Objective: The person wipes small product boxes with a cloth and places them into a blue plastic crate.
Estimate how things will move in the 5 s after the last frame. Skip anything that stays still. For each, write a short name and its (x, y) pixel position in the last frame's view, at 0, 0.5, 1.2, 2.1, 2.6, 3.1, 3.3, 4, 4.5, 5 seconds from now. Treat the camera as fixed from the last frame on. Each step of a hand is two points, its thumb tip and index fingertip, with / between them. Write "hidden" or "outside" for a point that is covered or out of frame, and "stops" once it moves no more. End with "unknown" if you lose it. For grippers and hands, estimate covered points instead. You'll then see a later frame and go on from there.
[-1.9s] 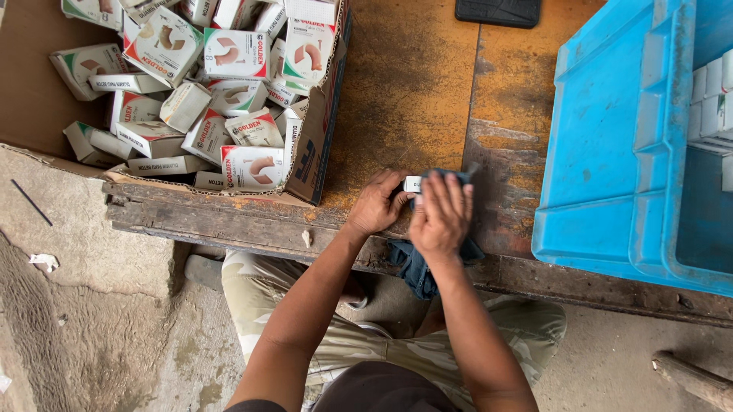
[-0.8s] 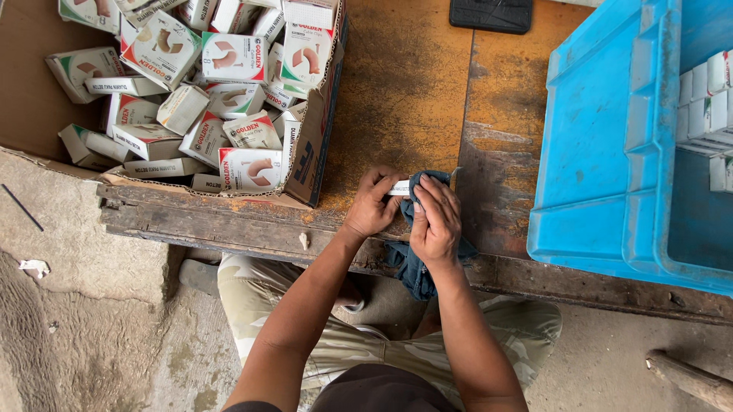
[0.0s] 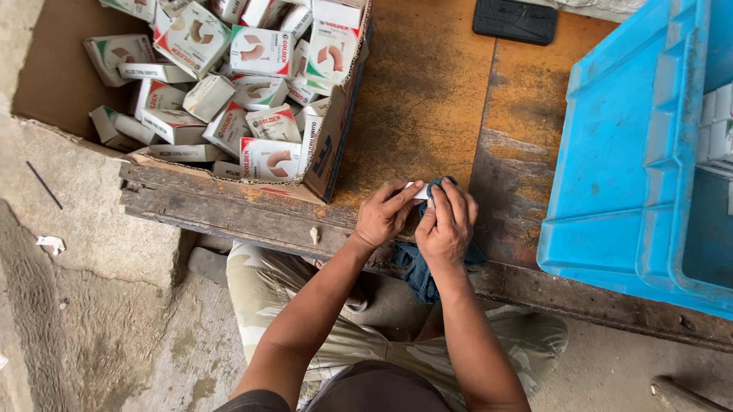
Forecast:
small white product box: (420, 190) (418, 188) (426, 194) (411, 203) (416, 207) (422, 211) (421, 205) (412, 206) (422, 199) (421, 195)
dark blue cloth: (426, 252) (423, 254) (421, 257) (424, 267) (420, 261) stops
left hand: (415, 199)/(421, 184) (412, 198)/(413, 177) (413, 204)/(416, 186) (418, 212)/(416, 187) (403, 217)/(406, 200) (425, 219)/(426, 195) (420, 218)/(419, 195) (418, 214)/(421, 192) (416, 204)/(419, 174) (412, 227)/(420, 188)
right hand: (432, 198)/(432, 186) (425, 196)/(424, 181) (439, 202)/(440, 188) (419, 216)/(419, 202) (430, 219)/(427, 207) (438, 224)/(435, 210) (455, 209)/(454, 199) (413, 221)/(426, 208) (445, 211)/(444, 202) (429, 213)/(430, 206)

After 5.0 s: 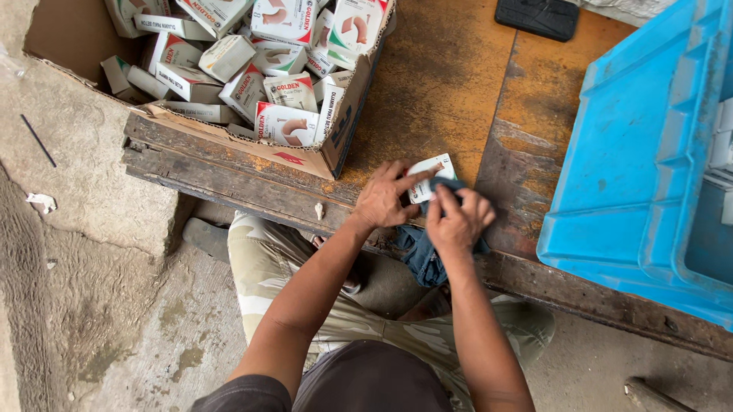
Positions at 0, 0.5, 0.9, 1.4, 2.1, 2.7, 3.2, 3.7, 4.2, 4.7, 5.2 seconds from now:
small white product box: (431, 177) (435, 164) (424, 179) (439, 162) (418, 187) (428, 177) (432, 179) (428, 179) (437, 181) stops
right hand: (436, 197)/(438, 189) (414, 191)/(414, 183) (428, 180)/(430, 174) (408, 192)/(409, 185) (424, 182)/(423, 180) (434, 180)/(438, 178) (455, 175)/(454, 166) (441, 175)/(442, 169) (432, 201)/(431, 196) (440, 202)/(439, 200) (450, 199)/(448, 196)

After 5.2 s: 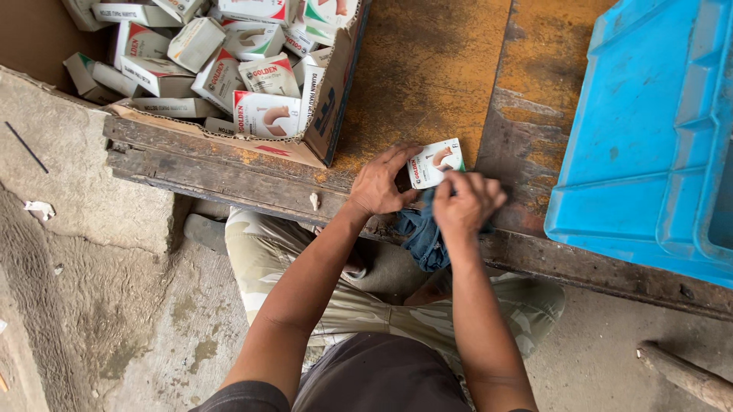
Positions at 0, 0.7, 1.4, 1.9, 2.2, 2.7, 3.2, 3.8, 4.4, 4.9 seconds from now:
left hand: (417, 194)/(421, 150) (416, 191)/(421, 150) (417, 191)/(421, 150) (422, 185)/(432, 164) (421, 184)/(429, 166) (421, 185)/(426, 168) stops
right hand: (450, 180)/(448, 177) (417, 170)/(414, 168) (428, 165)/(426, 163) (461, 173)/(461, 171) (455, 146)/(458, 143) (452, 143)/(456, 141) (451, 150)/(454, 147) (463, 173)/(466, 172) (446, 174)/(443, 175) (435, 181)/(433, 176)

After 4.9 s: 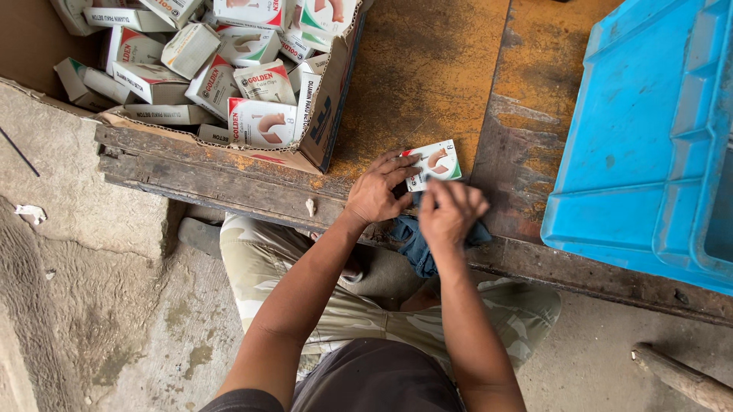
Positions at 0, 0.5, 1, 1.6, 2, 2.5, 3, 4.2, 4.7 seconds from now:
dark blue cloth: (423, 239) (423, 238) (429, 233) (428, 233) (428, 233) (427, 233) (432, 226) (424, 213) (422, 218)
left hand: (412, 194)/(419, 173) (415, 193)/(419, 172) (416, 193)/(419, 172) (410, 178)/(414, 158) (411, 176)/(412, 157) (416, 179)/(412, 151) (412, 179)/(413, 153) stops
right hand: (432, 188)/(430, 183) (433, 189)/(431, 184) (460, 177)/(460, 174) (438, 187)/(453, 161) (424, 182)/(447, 161) (432, 183)/(450, 163) (440, 205)/(472, 177) (409, 174)/(410, 164) (433, 167)/(430, 158)

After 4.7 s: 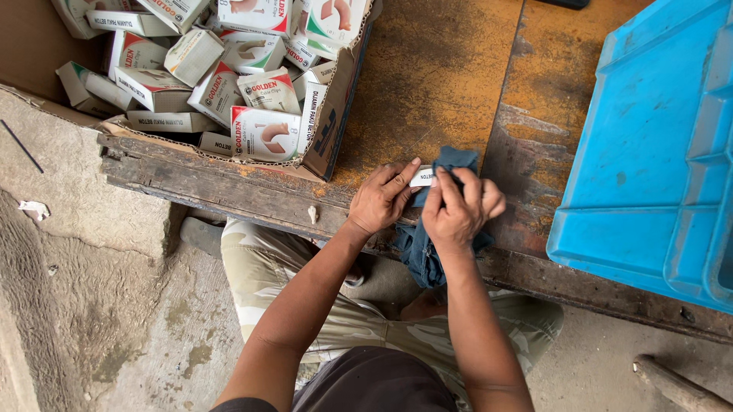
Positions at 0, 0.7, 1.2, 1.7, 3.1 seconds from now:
dark blue cloth: (427, 232) (431, 233) (433, 232) (435, 236) (444, 235)
left hand: (415, 187)/(419, 161) (417, 186)/(422, 165) (414, 186)/(421, 164) (411, 184)/(415, 164) (430, 203)/(414, 168)
right hand: (439, 180)/(436, 171) (459, 177)/(456, 170) (473, 185)/(475, 176) (481, 191)/(476, 188) (462, 193)/(462, 186)

